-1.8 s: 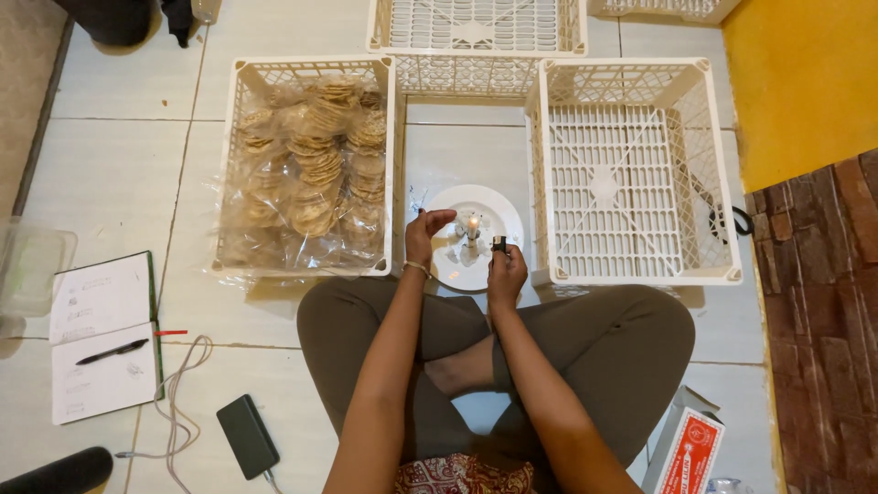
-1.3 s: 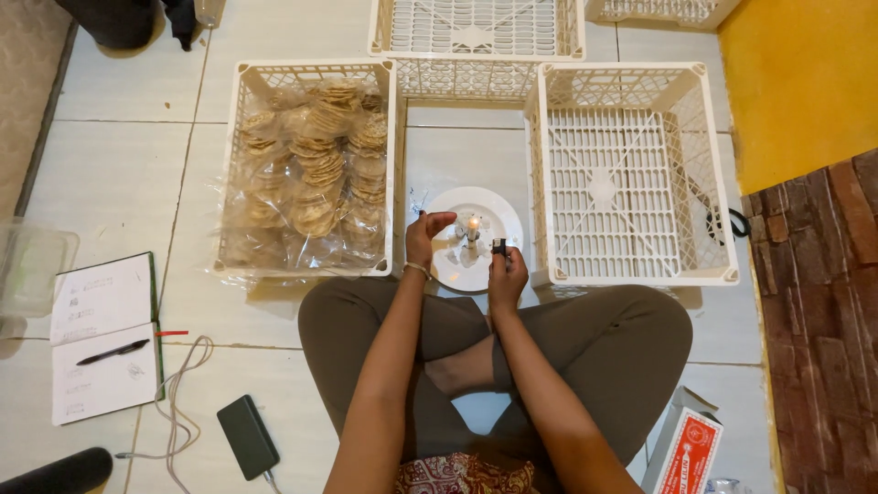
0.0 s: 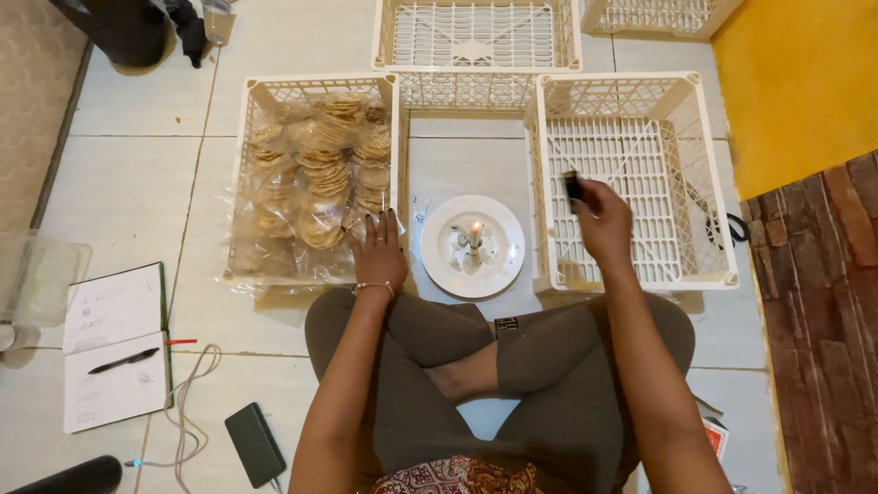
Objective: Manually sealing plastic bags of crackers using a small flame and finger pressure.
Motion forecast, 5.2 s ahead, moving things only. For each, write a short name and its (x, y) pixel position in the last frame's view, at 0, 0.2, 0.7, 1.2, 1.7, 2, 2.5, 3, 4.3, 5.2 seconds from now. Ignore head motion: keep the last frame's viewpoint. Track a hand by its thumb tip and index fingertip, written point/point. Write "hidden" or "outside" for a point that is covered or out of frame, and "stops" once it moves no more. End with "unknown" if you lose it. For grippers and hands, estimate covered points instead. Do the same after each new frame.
black lighter: (573, 188) (501, 180) (484, 183) (475, 184) (476, 185) (481, 171) (479, 175) (485, 180) stops
clear plastic bag of crackers: hidden hidden hidden hidden hidden hidden hidden hidden (446, 306) (489, 355)
left hand: (398, 249)/(391, 214) (398, 246)/(393, 211) (398, 249)/(392, 213) (403, 248)/(396, 211) (403, 245)/(397, 210) (402, 244)/(396, 209) (404, 235)/(388, 210) (378, 217)/(373, 204) (432, 296)/(449, 285) (482, 350)/(484, 312)
right hand: (573, 205)/(580, 180) (510, 192)/(504, 175) (494, 185)/(485, 179) (492, 180)/(484, 169) (492, 188)/(487, 177) (495, 183)/(494, 169) (498, 188)/(486, 167) (512, 202)/(502, 179) (558, 265)/(563, 239) (515, 331)/(498, 324)

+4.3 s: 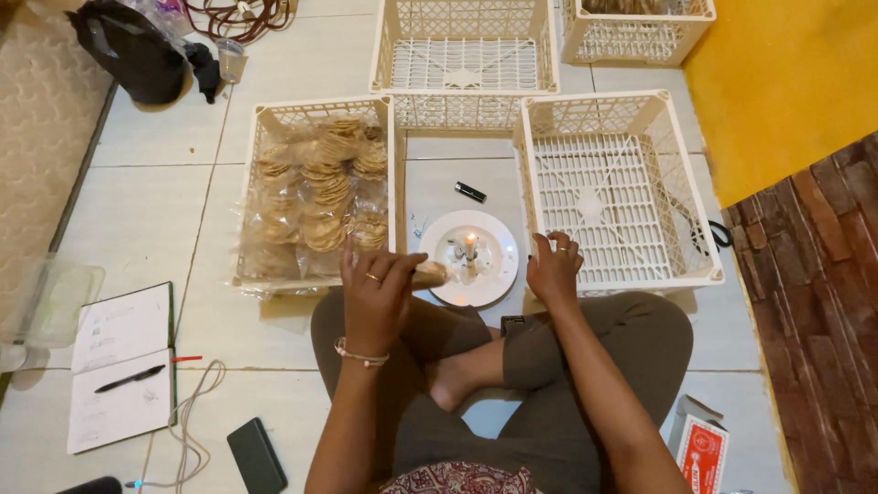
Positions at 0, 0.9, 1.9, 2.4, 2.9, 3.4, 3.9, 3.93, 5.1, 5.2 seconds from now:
clear plastic bag of crackers: (423, 274) (468, 332) (468, 321) (477, 323) (475, 316) (473, 301) (476, 316) (476, 315) (485, 307) (486, 306)
left hand: (411, 267)/(425, 255) (459, 324)/(461, 291) (443, 294)/(458, 286) (435, 284)/(449, 279) (435, 278)/(441, 276) (431, 265)/(437, 262) (439, 266)/(445, 264) (440, 264)/(445, 263) (458, 247)/(455, 247) (459, 247)/(450, 249)
right hand: (533, 260)/(536, 237) (491, 311)/(476, 308) (513, 294)/(504, 291) (514, 277)/(505, 281) (507, 270)/(501, 270) (503, 254)/(496, 252) (505, 261)/(499, 257) (506, 260)/(499, 257) (523, 256)/(518, 254) (522, 256)/(517, 253)

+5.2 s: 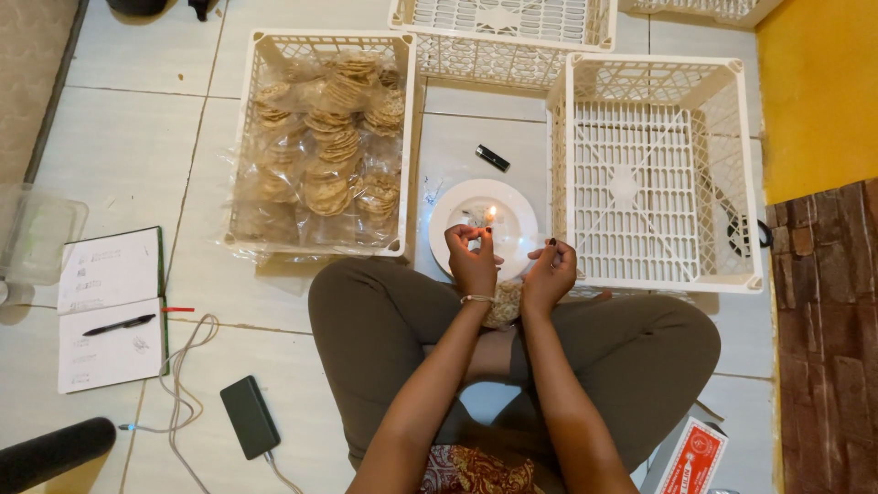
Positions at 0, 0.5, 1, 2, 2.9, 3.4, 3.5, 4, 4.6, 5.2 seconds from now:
clear plastic bag of crackers: (506, 298) (506, 296) (506, 295) (500, 291) (491, 291) (484, 293) (484, 293) (479, 294) (478, 295) (490, 313)
left hand: (483, 230)/(473, 231) (483, 230)/(468, 232) (483, 230)/(468, 232) (473, 228)/(457, 232) (455, 231)/(439, 238) (444, 237)/(430, 244) (442, 237)/(427, 244) (433, 238)/(419, 245) (428, 241)/(416, 249) (479, 267)/(480, 262)
right hand: (553, 246)/(547, 242) (553, 243)/(547, 239) (553, 242)/(549, 238) (544, 236)/(539, 232) (527, 229)/(520, 227) (515, 225)/(509, 225) (511, 224)/(505, 224) (505, 222)/(498, 226) (500, 220)/(492, 226) (531, 254)/(521, 254)

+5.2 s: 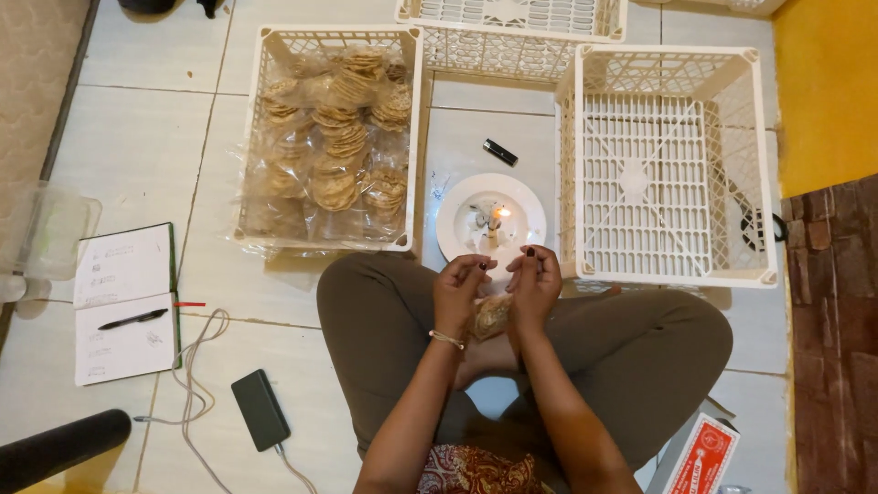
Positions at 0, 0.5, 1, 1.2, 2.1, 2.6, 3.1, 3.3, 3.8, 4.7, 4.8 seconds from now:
clear plastic bag of crackers: (492, 310) (509, 320) (516, 352) (517, 368) (510, 362) (506, 356) (507, 351) (507, 340) (512, 316) (514, 299) (514, 294)
left hand: (482, 264)/(483, 259) (497, 332)/(501, 332) (499, 366)/(503, 364) (491, 368)/(499, 366) (491, 369)/(491, 358) (489, 357)/(494, 353) (494, 347)/(499, 341) (480, 333)/(488, 301) (509, 299)/(512, 297) (508, 252)/(508, 253) (507, 249)/(508, 251)
right hand: (534, 251)/(524, 251) (564, 359)/(573, 312) (554, 399)/(562, 338) (554, 395)/(558, 332) (558, 393)/(559, 322) (547, 386)/(568, 275) (547, 323)/(538, 324) (544, 312)/(535, 316) (524, 276)/(519, 265) (530, 245)/(525, 244) (525, 239)/(520, 242)

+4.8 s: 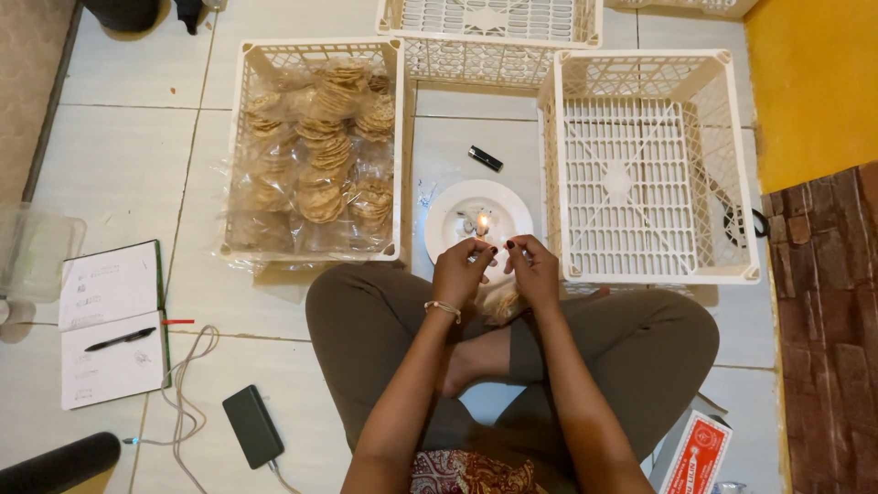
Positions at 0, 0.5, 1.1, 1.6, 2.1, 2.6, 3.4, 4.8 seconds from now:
clear plastic bag of crackers: (501, 298) (502, 286) (502, 282) (496, 287) (497, 313) (526, 350) (507, 359) (523, 333)
left hand: (492, 253)/(493, 255) (475, 241)/(477, 241) (473, 239)/(474, 238) (464, 248)/(467, 250) (487, 286)/(478, 268) (510, 360)/(515, 356) (500, 354)/(504, 354) (511, 339)/(513, 336)
right hand: (510, 243)/(505, 246) (511, 230)/(504, 235) (510, 226)/(505, 234) (499, 231)/(496, 239) (531, 279)/(519, 281) (586, 380)/(556, 345) (508, 356)/(511, 350) (517, 356)/(531, 307)

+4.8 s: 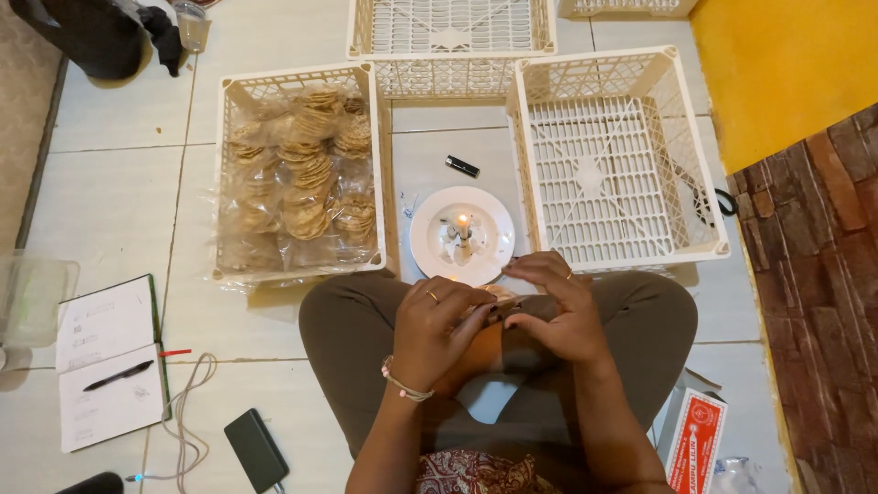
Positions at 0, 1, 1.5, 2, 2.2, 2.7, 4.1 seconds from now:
clear plastic bag of crackers: (499, 299) (478, 275) (478, 267) (479, 265) (479, 265) (480, 262) (480, 307)
left hand: (488, 305)/(489, 300) (461, 256)/(469, 252) (460, 245)/(460, 241) (463, 234)/(442, 229) (465, 232)/(440, 231) (461, 226)/(437, 227) (456, 298)/(450, 296)
right hand: (497, 323)/(506, 275) (499, 252)/(498, 250) (499, 239)/(499, 237) (505, 235)/(504, 234) (505, 232)/(506, 231) (503, 229)/(504, 228) (510, 284)/(511, 286)

